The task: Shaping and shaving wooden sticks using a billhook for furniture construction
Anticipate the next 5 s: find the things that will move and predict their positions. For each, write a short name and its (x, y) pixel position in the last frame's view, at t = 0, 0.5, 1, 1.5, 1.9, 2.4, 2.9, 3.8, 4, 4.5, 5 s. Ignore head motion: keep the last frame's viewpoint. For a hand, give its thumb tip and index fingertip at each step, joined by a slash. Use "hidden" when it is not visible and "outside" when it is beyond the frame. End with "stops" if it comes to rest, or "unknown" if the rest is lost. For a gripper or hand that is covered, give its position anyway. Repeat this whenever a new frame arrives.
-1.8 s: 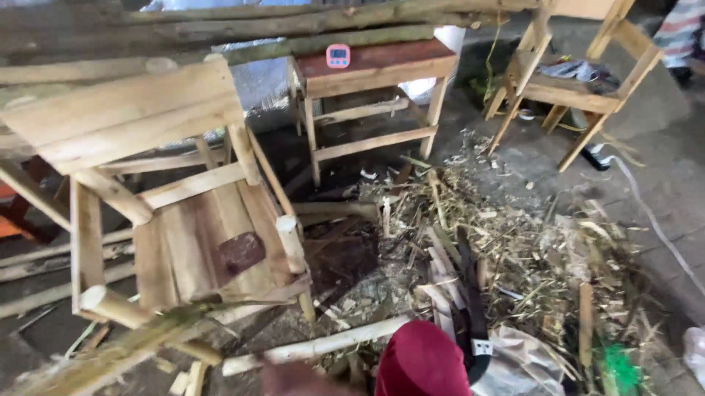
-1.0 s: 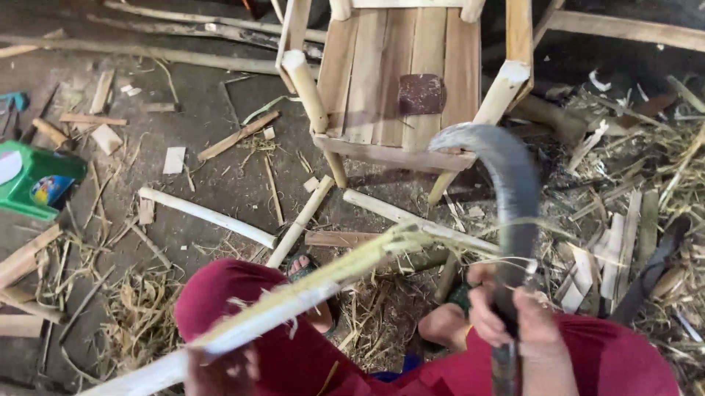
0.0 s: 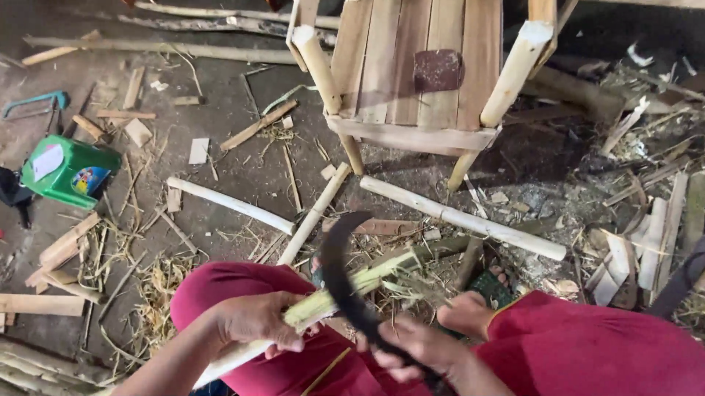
partly peeled wooden stick: (264, 335) (277, 330) (288, 325) (275, 327) (262, 331) (260, 334) (259, 331) (286, 318) (281, 329) (278, 323) (288, 321)
curved dark billhook: (369, 324) (389, 306) (356, 326) (350, 328) (346, 333) (389, 315) (456, 281) (345, 330) (394, 311) (476, 295) (337, 337)
left hand: (299, 347)/(310, 329) (300, 334)/(310, 323) (303, 335)/(304, 327) (286, 349)/(290, 339) (288, 343)/(304, 325) (286, 351)/(307, 317) (284, 343)/(301, 312) (302, 338)/(325, 310) (302, 343)/(328, 300) (284, 347)/(313, 312) (307, 325)/(311, 317)
right hand: (384, 328)/(365, 346) (395, 302)/(383, 311) (371, 333)/(363, 351) (367, 327)/(357, 345) (357, 335)/(354, 348) (393, 305)/(392, 259) (459, 247)/(431, 246) (353, 332)/(333, 328) (399, 302)/(377, 296) (471, 268)/(463, 281) (342, 335)/(330, 323)

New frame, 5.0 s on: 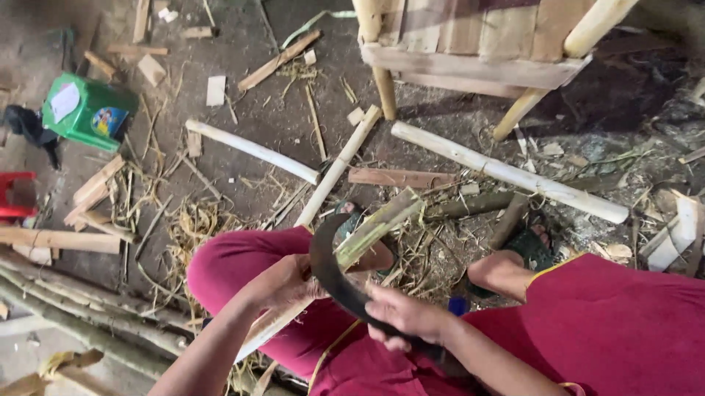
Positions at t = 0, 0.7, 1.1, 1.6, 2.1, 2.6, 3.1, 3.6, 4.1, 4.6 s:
partly peeled wooden stick: (308, 288) (323, 293) (332, 279) (291, 297) (295, 290) (297, 289) (288, 293) (318, 274) (316, 276) (265, 316)
curved dark billhook: (361, 306) (372, 310) (384, 308) (499, 261) (366, 303) (384, 295) (414, 283) (355, 306) (362, 314) (485, 259)
left hand: (329, 293)/(333, 284) (336, 312)/(366, 270) (341, 303)/(346, 292) (309, 307)/(310, 300) (313, 303)/(323, 279) (307, 303)/(312, 293) (292, 314)/(299, 302) (340, 300)/(349, 278) (331, 303)/(359, 269) (295, 328)/(311, 304)
right hand: (367, 305)/(353, 289) (372, 304)/(357, 267) (387, 300)/(368, 291) (488, 227)/(484, 229) (374, 298)/(363, 301) (391, 290)/(374, 285) (414, 266)/(400, 239) (367, 313)/(356, 270) (373, 323)/(359, 274) (481, 248)/(478, 201)

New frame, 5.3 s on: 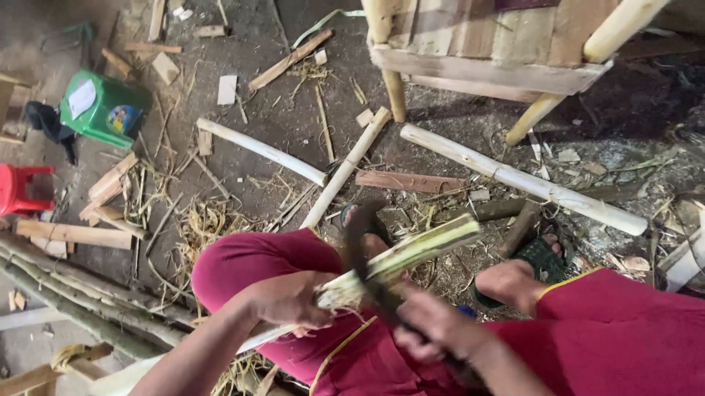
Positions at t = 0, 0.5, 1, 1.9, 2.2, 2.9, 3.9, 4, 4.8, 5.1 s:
partly peeled wooden stick: (295, 308) (305, 313) (311, 299) (298, 300) (290, 304) (279, 298) (297, 295) (297, 294) (288, 299) (299, 300)
curved dark billhook: (391, 308) (355, 334) (406, 318) (367, 327) (434, 289) (472, 282) (418, 293) (407, 301) (388, 303) (412, 287)
left hand: (329, 324)/(349, 302) (316, 335)/(331, 321) (321, 322)/(339, 296) (343, 313)/(375, 258) (330, 306)/(337, 294) (297, 313)/(316, 287) (331, 303)/(333, 293) (329, 302)/(333, 288) (323, 303)/(326, 284) (326, 306)/(326, 287)
right hand: (402, 308)/(374, 292) (371, 340)/(361, 289) (422, 333)/(398, 328) (376, 322)/(371, 333) (437, 276)/(419, 265) (472, 259)/(451, 243) (424, 282)/(412, 290) (406, 304)/(385, 271) (394, 305)/(409, 249) (415, 291)/(407, 248)

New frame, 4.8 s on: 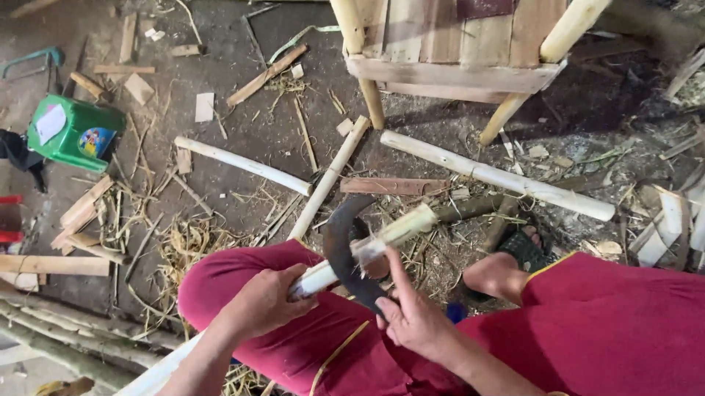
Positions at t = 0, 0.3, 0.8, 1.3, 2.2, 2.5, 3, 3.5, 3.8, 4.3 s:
partly peeled wooden stick: (275, 303) (286, 302) (256, 288) (334, 290) (322, 307) (313, 319) (325, 302) (271, 308) (274, 303) (268, 304)
curved dark billhook: (374, 297) (398, 280) (604, 275) (362, 321) (402, 302) (468, 270) (378, 309) (381, 321) (421, 288) (472, 283)
left hand: (310, 304)/(313, 285) (315, 306)/(313, 288) (275, 293)/(266, 277) (329, 321)/(334, 317) (320, 333)/(336, 315) (306, 341)/(340, 310) (329, 321)/(343, 295) (310, 292)/(322, 264) (313, 296)/(315, 263) (305, 288)/(304, 261)
right hand: (380, 299)/(392, 243) (400, 284)/(390, 243) (609, 254)/(646, 200) (371, 319)/(367, 275) (418, 299)/(389, 263) (466, 242)/(458, 216) (385, 314)/(359, 295) (393, 321)/(380, 272) (425, 273)/(404, 258) (465, 252)/(453, 210)

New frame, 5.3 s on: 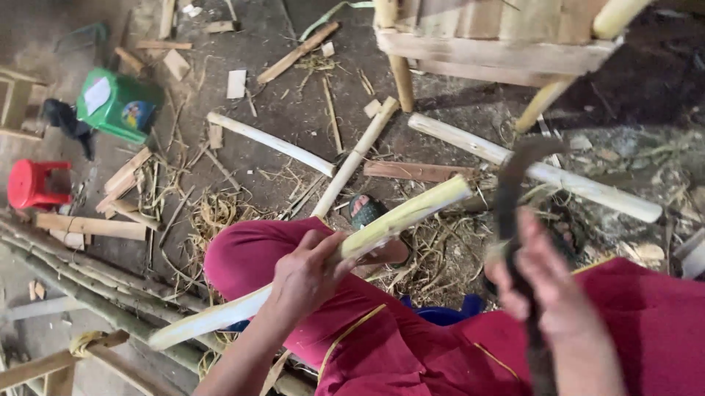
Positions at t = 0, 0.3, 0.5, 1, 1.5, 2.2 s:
partly peeled wooden stick: (314, 273) (349, 273) (352, 275) (375, 270) (372, 270) (407, 289)
curved dark billhook: (515, 270) (439, 281) (441, 283) (461, 279) (455, 285) (487, 281)
left hand: (350, 258)/(343, 231) (389, 274)/(389, 243) (392, 264)/(389, 257) (305, 246)/(278, 207) (332, 237)/(340, 249) (373, 351)/(388, 313)
right hand: (516, 252)/(506, 206) (441, 267)/(432, 277) (441, 272)/(442, 291) (461, 268)/(451, 263) (456, 274)/(454, 271) (488, 267)/(476, 261)

